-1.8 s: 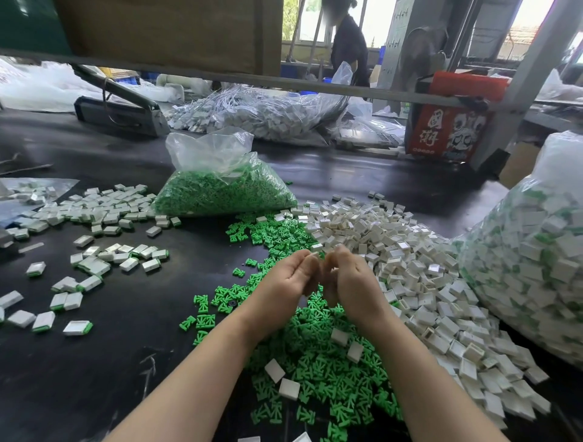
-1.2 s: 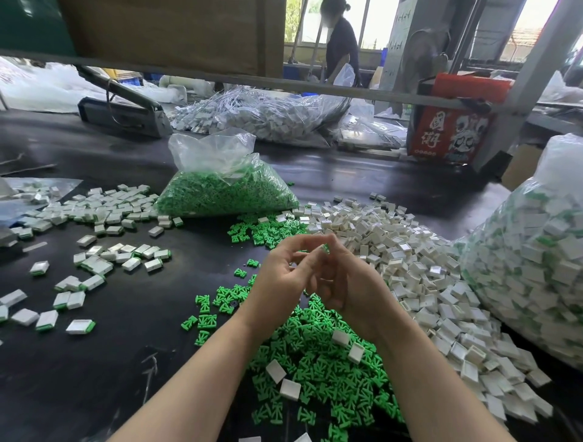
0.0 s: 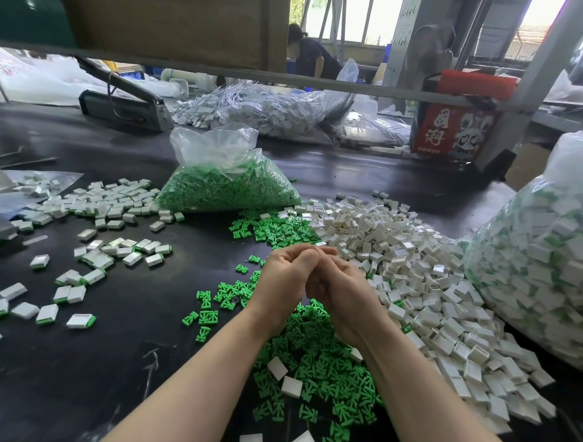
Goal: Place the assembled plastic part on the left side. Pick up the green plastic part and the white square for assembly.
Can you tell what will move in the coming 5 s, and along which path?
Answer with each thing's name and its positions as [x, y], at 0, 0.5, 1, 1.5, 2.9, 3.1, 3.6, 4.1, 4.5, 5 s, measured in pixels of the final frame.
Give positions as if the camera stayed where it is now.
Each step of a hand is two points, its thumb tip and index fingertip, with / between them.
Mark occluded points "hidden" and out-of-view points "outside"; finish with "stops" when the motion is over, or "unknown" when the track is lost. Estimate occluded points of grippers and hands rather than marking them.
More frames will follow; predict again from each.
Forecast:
white square with green insert: [321, 244] [319, 248] [167, 252] [148, 242] stops
white square housing: hidden hidden hidden hidden [300, 246] [299, 243] [308, 242] [312, 245] [320, 245] [319, 245]
green plastic clip: hidden hidden hidden hidden hidden [324, 255] [328, 242] [332, 240] [330, 239] [324, 243]
left hand: [316, 257]/[337, 256] [319, 252]/[337, 254] [164, 253]/[159, 253] [252, 234]/[251, 225] [304, 252]/[302, 239] [302, 247]/[304, 237] [314, 251]/[317, 239] [317, 248]/[319, 240] [320, 250]/[314, 249] [322, 250]/[320, 248]
right hand: [308, 250]/[295, 266] [335, 232]/[304, 267] [354, 243]/[349, 257] [343, 268]/[344, 265] [330, 271]/[321, 265] [329, 257]/[323, 251] [332, 248]/[331, 240] [335, 241]/[335, 236] [335, 237]/[337, 234] [328, 239]/[329, 240]

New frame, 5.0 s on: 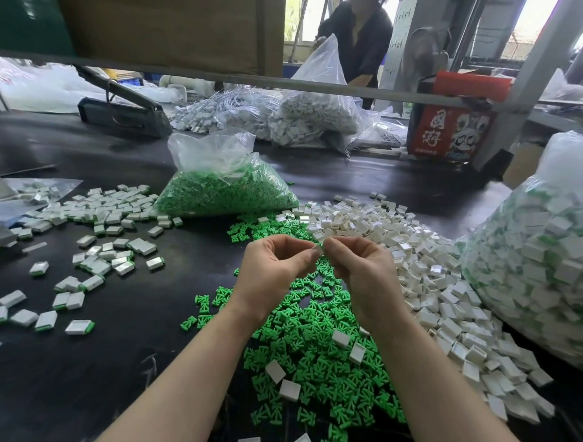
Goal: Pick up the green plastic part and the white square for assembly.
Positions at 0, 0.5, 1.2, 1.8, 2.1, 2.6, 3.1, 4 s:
left hand: [319, 253]/[317, 251] [314, 257]/[315, 255] [318, 265]/[318, 291] [323, 268]/[332, 291] [322, 269]/[326, 291] [321, 271]/[325, 291] [320, 271]/[325, 291] [321, 251]/[340, 238]
right hand: [325, 242]/[325, 243] [319, 252]/[318, 271] [309, 255]/[310, 293] [314, 259]/[318, 298] [314, 261]/[319, 299] [315, 262]/[320, 299] [314, 261]/[319, 296] [337, 234]/[300, 273]

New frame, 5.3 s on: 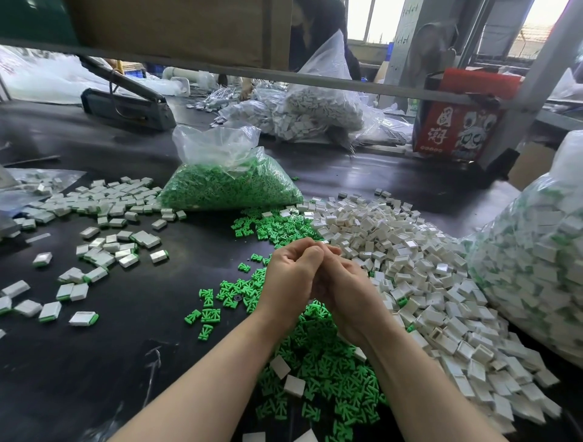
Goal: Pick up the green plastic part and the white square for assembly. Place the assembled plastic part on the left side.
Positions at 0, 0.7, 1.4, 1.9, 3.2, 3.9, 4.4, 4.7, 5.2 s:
white square housing: [323, 242] [324, 243] hidden hidden hidden [331, 249] [328, 244] [205, 242] [141, 251]
green plastic clip: hidden hidden hidden hidden hidden [327, 241] [325, 238] [211, 239] [142, 255]
left hand: [321, 254]/[339, 258] [320, 255]/[336, 260] [319, 255]/[333, 262] [317, 256]/[330, 262] [318, 258]/[347, 268] [323, 247]/[346, 245] [322, 248]/[330, 244] [214, 242]/[209, 235] [253, 229]/[245, 251]
right hand: [316, 243]/[294, 267] [312, 245]/[292, 269] [311, 247]/[294, 274] [319, 239]/[299, 279] [308, 247]/[288, 271] [344, 230]/[324, 271] [341, 229]/[324, 273] [349, 240]/[344, 267] [369, 273]/[368, 251]

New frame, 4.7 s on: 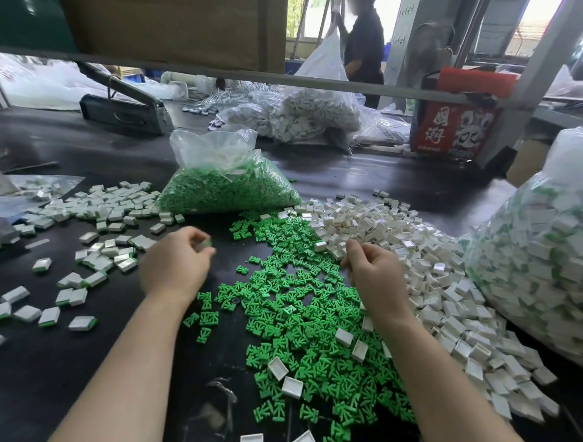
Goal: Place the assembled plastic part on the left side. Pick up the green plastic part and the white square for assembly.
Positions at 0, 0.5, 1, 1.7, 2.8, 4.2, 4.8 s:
white square housing: [202, 245] [139, 255] stops
green plastic clip: [209, 242] [140, 259] stops
white square housing: hidden hidden hidden [309, 253] [289, 233] [319, 243] [321, 246]
green plastic clip: hidden hidden hidden hidden [318, 261] [325, 238] [320, 252]
left hand: [212, 245]/[207, 238] [250, 231]/[243, 254] [287, 258]/[288, 250] [316, 256]/[314, 253] [294, 232]/[298, 230] [327, 247]/[324, 247] [317, 256]/[317, 253]
right hand: [346, 241]/[341, 268] [366, 273]/[365, 251] [375, 276]/[362, 261] [316, 266]/[318, 246] [318, 264]/[315, 261] [333, 237]/[329, 236] [323, 251]/[323, 271]

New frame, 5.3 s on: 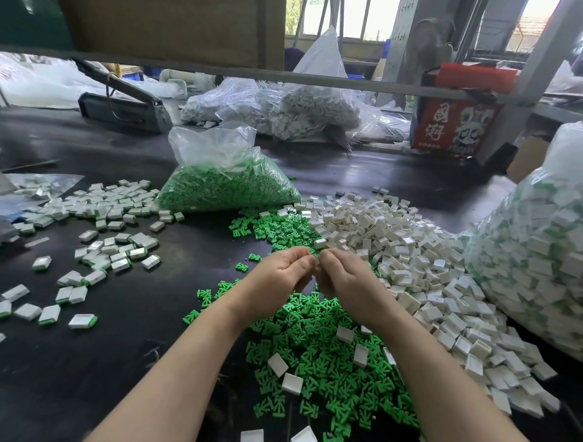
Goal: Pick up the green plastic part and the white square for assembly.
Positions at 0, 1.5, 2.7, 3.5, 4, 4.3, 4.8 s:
left hand: [318, 257]/[312, 274] [321, 260]/[315, 276] [318, 263]/[316, 278] [318, 261]/[320, 273] [312, 247]/[314, 264] [310, 246]/[307, 265] [316, 254]/[326, 272]
right hand: [320, 249]/[320, 279] [319, 251]/[323, 285] [320, 254]/[327, 286] [317, 253]/[307, 286] [335, 227]/[315, 267] [329, 231]/[324, 264] [319, 241]/[321, 273]

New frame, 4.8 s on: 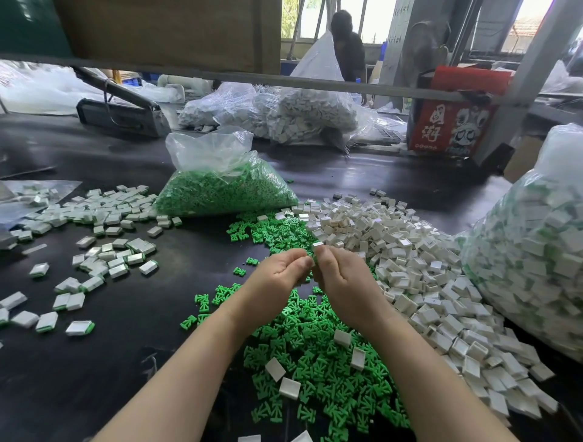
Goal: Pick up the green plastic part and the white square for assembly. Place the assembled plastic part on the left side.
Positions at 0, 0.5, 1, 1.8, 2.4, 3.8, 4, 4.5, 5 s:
green plastic clip: hidden hidden hidden [311, 252] hidden hidden hidden [310, 252] [305, 241]
left hand: [312, 258]/[323, 275] [319, 255]/[317, 279] [319, 254]/[318, 271] [309, 254]/[323, 253] [313, 254]/[331, 257] [311, 259]/[336, 262] [311, 258]/[336, 263] [310, 257]/[325, 266] [309, 251]/[320, 243]
right hand: [315, 245]/[318, 277] [318, 249]/[314, 285] [315, 242]/[312, 283] [313, 239]/[291, 273] [306, 242]/[288, 277] [302, 247]/[282, 272] [302, 248]/[288, 279] [319, 234]/[301, 275] [327, 232]/[304, 273]

